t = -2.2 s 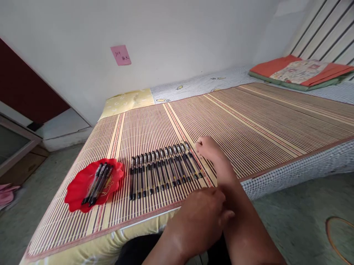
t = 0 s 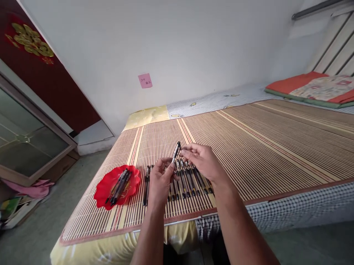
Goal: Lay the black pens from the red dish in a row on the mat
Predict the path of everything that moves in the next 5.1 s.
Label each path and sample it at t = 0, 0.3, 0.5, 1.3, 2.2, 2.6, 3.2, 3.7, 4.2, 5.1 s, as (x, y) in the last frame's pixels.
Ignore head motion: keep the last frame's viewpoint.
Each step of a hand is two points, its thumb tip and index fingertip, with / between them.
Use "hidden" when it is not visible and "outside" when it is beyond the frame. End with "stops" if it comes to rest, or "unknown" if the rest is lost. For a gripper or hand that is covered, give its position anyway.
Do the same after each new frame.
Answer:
black pen: (175, 154) (178, 162) (173, 168) (160, 164) (165, 166) (166, 164) (171, 167) (176, 169) (176, 171) (166, 169)
clear and black pen cap: (178, 148) (180, 154) (210, 139) hidden (203, 156) (202, 159) stops
left hand: (176, 163)/(173, 161) (181, 166)/(179, 166) (177, 167)/(176, 167) (162, 164)/(161, 164) (168, 165)/(168, 165) (169, 165)/(168, 164) (176, 169)/(173, 167) (180, 168)/(175, 170) (178, 167)/(179, 176) (171, 168)/(172, 171)
right hand: (181, 152)/(179, 152) (176, 154)/(178, 157) (205, 139)/(202, 139) unknown

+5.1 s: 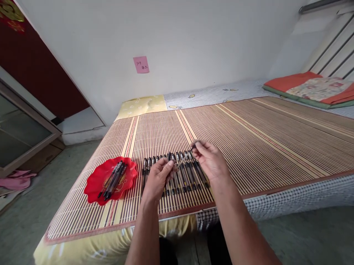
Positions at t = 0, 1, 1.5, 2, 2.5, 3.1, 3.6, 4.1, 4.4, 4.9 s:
black pen: (168, 163) (179, 165) (219, 173) (211, 171) stops
left hand: (174, 161)/(173, 165) (183, 161)/(185, 172) (170, 159)/(171, 161) (175, 161)/(176, 163) (174, 162)/(175, 164) (175, 163)/(175, 165) (175, 163)/(174, 166) stops
right hand: (197, 143)/(196, 142) (179, 154)/(181, 155) (211, 157)/(211, 160) (205, 158)/(206, 161) (211, 164)/(211, 165) (209, 164)/(208, 165) (211, 164)/(212, 168) (211, 166)/(213, 169) (212, 164)/(213, 168) (209, 165)/(210, 168)

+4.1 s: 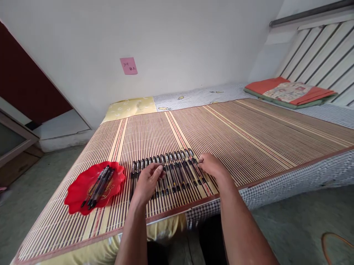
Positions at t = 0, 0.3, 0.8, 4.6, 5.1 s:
black pen: hidden hidden hidden (100, 185) (136, 241)
left hand: (164, 166)/(165, 168) (164, 166)/(164, 169) (164, 166)/(164, 169) (104, 177)/(101, 176) (135, 258)/(135, 250)

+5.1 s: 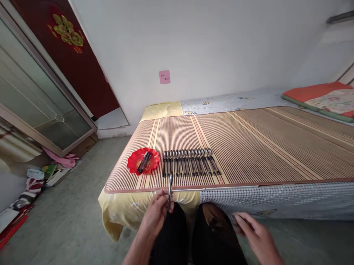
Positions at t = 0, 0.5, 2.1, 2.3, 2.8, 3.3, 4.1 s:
black pen: (170, 189) (199, 211) hidden (170, 202) (170, 202) (171, 202) (183, 215)
clear and black pen cap: (171, 179) (203, 204) (215, 149) stops
left hand: (170, 195)/(169, 195) (201, 216)/(199, 219) unknown
right hand: (235, 216)/(232, 220) (202, 205)/(205, 213) (215, 149)/(213, 150) (213, 148)/(212, 149) (213, 149)/(211, 148) (215, 148)/(213, 146) (185, 202)/(184, 206)

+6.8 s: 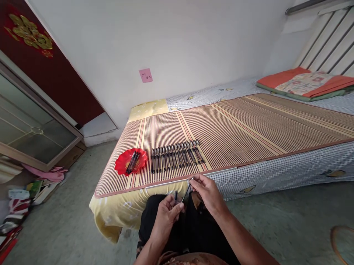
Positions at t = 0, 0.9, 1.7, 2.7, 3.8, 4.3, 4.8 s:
black pen: (176, 200) (186, 196) (195, 187) (203, 155) stops
left hand: (185, 201)/(180, 204) (183, 196)/(186, 202) (181, 198)/(182, 193) (164, 202)/(167, 198) stops
right hand: (190, 178)/(189, 180) (188, 180)/(187, 182) (194, 173)/(196, 177) (201, 148)/(203, 150) (209, 158)/(207, 159) stops

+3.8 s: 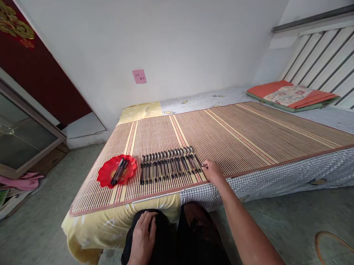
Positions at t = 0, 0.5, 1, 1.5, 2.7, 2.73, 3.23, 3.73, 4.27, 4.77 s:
left hand: (154, 218)/(158, 215) (154, 218)/(158, 215) (154, 218)/(158, 215) (154, 218)/(158, 215) (154, 218)/(158, 214) (154, 218)/(158, 214) (154, 218)/(158, 214) (154, 218)/(158, 214) (153, 222)/(158, 219) (117, 176)/(116, 176)
right hand: (203, 167)/(202, 167) (203, 167)/(201, 168) (204, 166)/(202, 167) (204, 170)/(202, 169) (204, 169)/(201, 169) (204, 169)/(202, 169) (204, 169)/(202, 169) (204, 165)/(204, 165) outside (163, 261)/(165, 262)

